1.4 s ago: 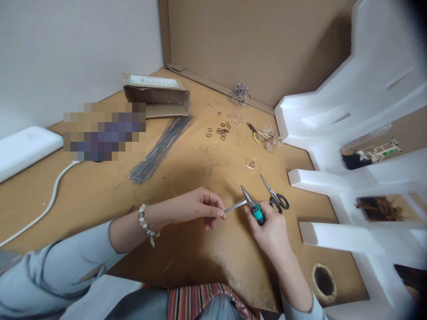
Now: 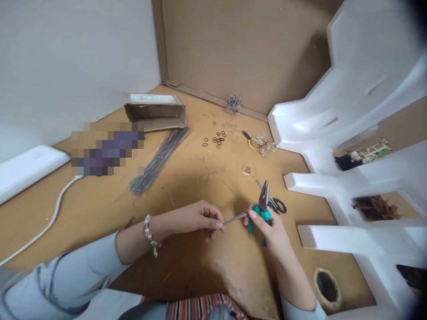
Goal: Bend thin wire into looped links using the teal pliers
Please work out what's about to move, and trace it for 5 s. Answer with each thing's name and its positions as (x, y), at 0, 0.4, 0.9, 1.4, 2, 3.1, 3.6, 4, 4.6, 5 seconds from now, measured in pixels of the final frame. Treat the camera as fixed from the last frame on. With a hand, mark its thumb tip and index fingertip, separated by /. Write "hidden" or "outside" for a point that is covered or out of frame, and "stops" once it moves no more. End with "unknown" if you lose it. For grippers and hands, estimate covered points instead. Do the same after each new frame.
teal-handled pliers: (263, 212) (251, 209) (241, 217) (248, 211) stops
small bunch of short silver wires: (230, 220) (217, 201) (219, 192) (235, 218) (235, 216) (236, 217) (235, 219) stops
left hand: (227, 227)/(221, 234) (221, 201)/(219, 206) (220, 199)/(219, 203) (232, 228)/(228, 234) stops
right hand: (250, 212)/(249, 217) (249, 213)/(252, 204) (236, 221)/(241, 205) (239, 216)/(233, 211) (240, 215)/(236, 217) (239, 218)/(242, 220) (240, 217)/(242, 218) (243, 214)/(242, 216) (244, 214)/(242, 218) (242, 214)/(236, 210)

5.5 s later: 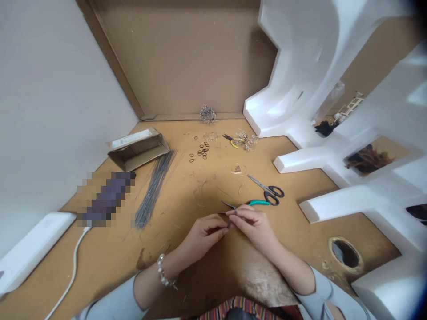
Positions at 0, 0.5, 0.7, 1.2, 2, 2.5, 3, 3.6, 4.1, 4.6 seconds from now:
teal-handled pliers: (244, 206) (244, 206) (244, 206) (244, 206) (241, 214) (255, 198) (247, 217) (245, 230) stops
small bunch of short silver wires: (230, 220) (225, 223) (229, 220) (225, 223) (217, 216) (216, 221) (215, 230) (214, 240) stops
left hand: (227, 229)/(231, 233) (226, 228)/(231, 232) (229, 228)/(234, 229) (226, 227)/(230, 238) (218, 216)/(221, 223) (221, 221)/(221, 229) (218, 232)/(222, 236) (216, 245)/(221, 252) stops
right hand: (231, 216)/(227, 225) (226, 225)/(218, 223) (228, 220)/(226, 229) (235, 215)/(230, 207) (247, 221)/(242, 202) (260, 206)/(247, 206) (249, 231)/(241, 219) (249, 244)/(238, 235) (246, 246)/(239, 237) (248, 246)/(239, 239)

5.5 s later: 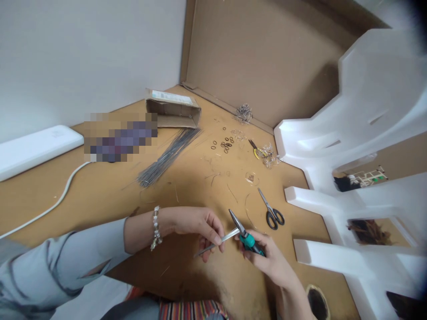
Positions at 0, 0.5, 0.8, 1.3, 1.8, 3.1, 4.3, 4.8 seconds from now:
teal-handled pliers: (247, 238) (244, 241) (245, 239) (246, 239) (257, 228) (253, 237) (246, 236) (246, 236)
right hand: (244, 255)/(240, 248) (244, 260)/(234, 247) (241, 253)/(236, 246) (246, 253)/(242, 250) (250, 237)/(245, 232) (246, 248)/(238, 226) (243, 251)/(234, 230) (245, 252)/(239, 245)

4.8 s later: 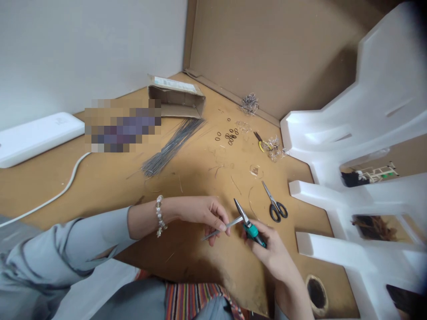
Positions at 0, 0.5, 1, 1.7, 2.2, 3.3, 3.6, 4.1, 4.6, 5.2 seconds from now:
teal-handled pliers: (250, 228) (244, 225) (246, 224) (248, 224) (247, 224) (240, 222) (236, 222) (236, 218) stops
left hand: (229, 232)/(230, 238) (228, 226)/(224, 231) (228, 225)/(224, 230) (230, 227)/(227, 232) (227, 224)/(222, 229) (237, 145)/(233, 145) (193, 139)/(189, 143) (192, 148)/(188, 145) (191, 146)/(185, 148) (204, 148)/(200, 143)
right hand: (249, 242)/(243, 235) (245, 235)/(239, 219) (242, 235)/(237, 228) (248, 237)/(240, 225) (252, 238)/(243, 217) (246, 236)/(243, 217) (237, 232)/(239, 217) (234, 227)/(239, 211) (244, 218)/(245, 203) (248, 211)/(244, 201)

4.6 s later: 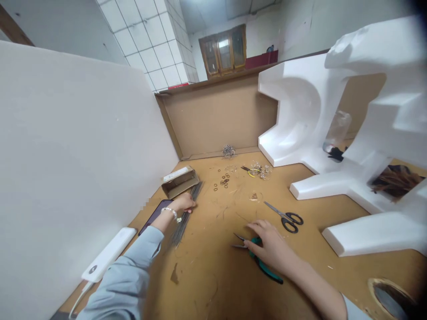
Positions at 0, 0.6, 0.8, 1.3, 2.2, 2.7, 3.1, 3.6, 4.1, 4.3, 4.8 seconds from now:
long thin wire: hidden hidden hidden (231, 203) (253, 197) (261, 190) (263, 192) (260, 203) (262, 206) (264, 207) (267, 197)
short thin wire piece: hidden hidden hidden hidden hidden hidden hidden (256, 206) (259, 213) stops
left hand: (197, 205)/(193, 209) (207, 202)/(204, 199) (207, 198)/(205, 198) (229, 193)/(228, 193) (238, 191)/(236, 186) unknown
right hand: (248, 240)/(246, 227) (254, 234)/(248, 226) (256, 230)/(249, 224) (253, 213)/(249, 209) (259, 212)/(254, 214) (261, 210)/(256, 211) (261, 210)/(256, 211) (263, 206)/(260, 205) (261, 209)/(260, 210) stops

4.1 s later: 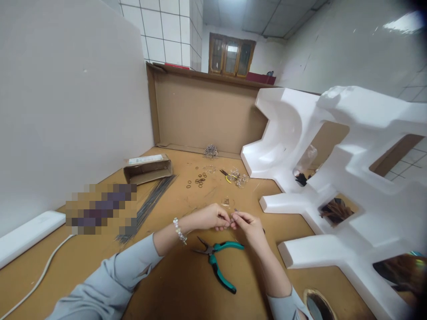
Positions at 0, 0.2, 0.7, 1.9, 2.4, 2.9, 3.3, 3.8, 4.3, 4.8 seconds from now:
teal-handled pliers: (213, 253) (213, 253) (213, 253) (213, 253) (213, 253) (213, 253) (213, 253) (216, 253) (230, 224) (231, 225)
long thin wire: (235, 213) (236, 214) (241, 205) (228, 223) (224, 227) (218, 217) (217, 217) (215, 215) (211, 204) (230, 204)
short thin wire piece: (230, 220) (230, 221) (229, 223) (222, 231) (219, 232) (211, 225) (209, 227) (206, 219) (198, 215) (207, 226)
left hand: (232, 226)/(231, 229) (232, 226)/(230, 230) (232, 227)/(228, 234) (222, 233)/(219, 241) (225, 236)/(224, 239) (217, 222)/(216, 220) (214, 221)/(215, 220) (212, 214)/(212, 214) (207, 208)/(205, 208) (214, 224)/(212, 226)
right hand: (234, 216)/(231, 216) (235, 214)/(233, 217) (233, 216)/(232, 218) (228, 221)/(224, 228) (222, 228)/(215, 230) (217, 267)/(217, 238) (214, 258)/(217, 233) (223, 268)/(219, 249) (231, 240)/(224, 225) (231, 243)/(223, 227)

